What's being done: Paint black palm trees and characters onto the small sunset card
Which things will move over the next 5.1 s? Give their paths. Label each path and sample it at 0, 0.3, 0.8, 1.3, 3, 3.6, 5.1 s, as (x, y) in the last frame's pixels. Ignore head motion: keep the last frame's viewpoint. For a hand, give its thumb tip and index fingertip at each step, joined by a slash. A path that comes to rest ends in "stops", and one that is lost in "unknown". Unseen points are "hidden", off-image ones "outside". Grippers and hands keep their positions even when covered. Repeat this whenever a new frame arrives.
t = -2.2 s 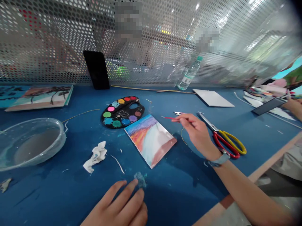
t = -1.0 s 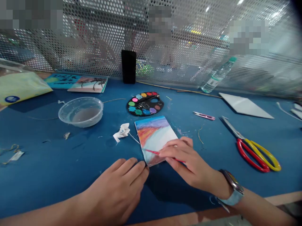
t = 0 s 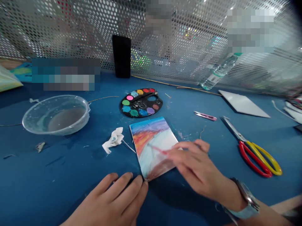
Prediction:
red paintbrush: (164, 152) (173, 144) (161, 172) (182, 117) (148, 152) (103, 103) (58, 117)
crumpled paint-stained tissue: (114, 139) (114, 139) (114, 139) (114, 139) (128, 159) (101, 130) (124, 148)
left hand: (144, 209)/(148, 188) (143, 208)/(147, 189) (142, 209)/(148, 189) (123, 186)/(136, 171) (123, 155)/(124, 153) (89, 125)/(99, 123) (115, 164)/(112, 155)
right hand: (179, 162)/(167, 160) (185, 153)/(175, 152) (180, 192)/(166, 184) (182, 114)/(172, 118) (152, 148)/(147, 150) (101, 80)/(115, 84) (49, 108)/(58, 119)

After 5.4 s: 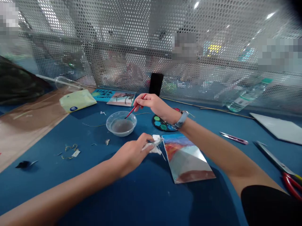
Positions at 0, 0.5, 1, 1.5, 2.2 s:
red paintbrush: (134, 107) (159, 114) (173, 130) (210, 128) (130, 123)
crumpled paint-stained tissue: (155, 144) (144, 130) (156, 144) (150, 140) (141, 144)
left hand: (154, 149)/(151, 143) (141, 121)/(146, 127) (157, 140)/(153, 139) (154, 140)/(153, 139) (111, 121)/(106, 116)
right hand: (135, 100)/(134, 107) (164, 102)/(162, 111) (172, 125)/(169, 135) (218, 120)/(214, 125) (129, 121)/(129, 125)

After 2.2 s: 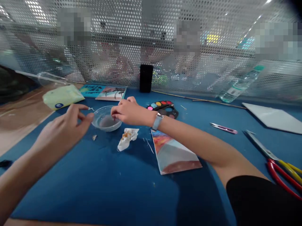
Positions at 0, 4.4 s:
red paintbrush: (115, 117) (184, 108)
left hand: (93, 116)/(89, 111) (151, 132)/(149, 125)
right hand: (114, 115)/(114, 120) (190, 100)/(187, 106)

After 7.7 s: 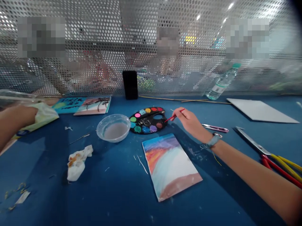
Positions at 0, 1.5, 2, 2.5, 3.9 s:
red paintbrush: (174, 116) (178, 119) (198, 129) (179, 121) (176, 114)
clean white tissue sheet: hidden hidden hidden (102, 182) (61, 170)
right hand: (174, 110)/(172, 117) (185, 104)/(181, 116) (186, 128)/(179, 139) (185, 109)/(180, 119) (176, 109)/(175, 115)

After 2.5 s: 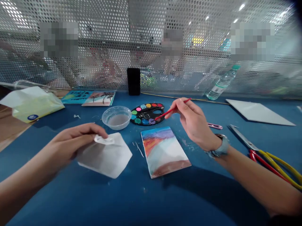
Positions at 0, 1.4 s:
clean white tissue sheet: (106, 154) (75, 142)
left hand: (100, 133)/(102, 138) (98, 170)/(112, 161)

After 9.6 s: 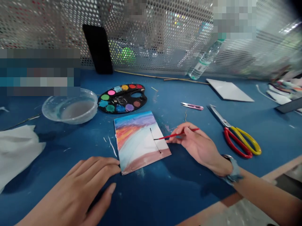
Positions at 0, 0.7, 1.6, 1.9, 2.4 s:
red paintbrush: (176, 135) (177, 140) (176, 135) (177, 130) (167, 127)
small sunset painting card: (144, 138) (144, 142) (144, 142) (144, 142) (140, 149)
right hand: (185, 128)/(180, 134) (181, 130)/(178, 139) (181, 127)/(177, 135) (183, 122)/(180, 129) (175, 117)/(172, 124)

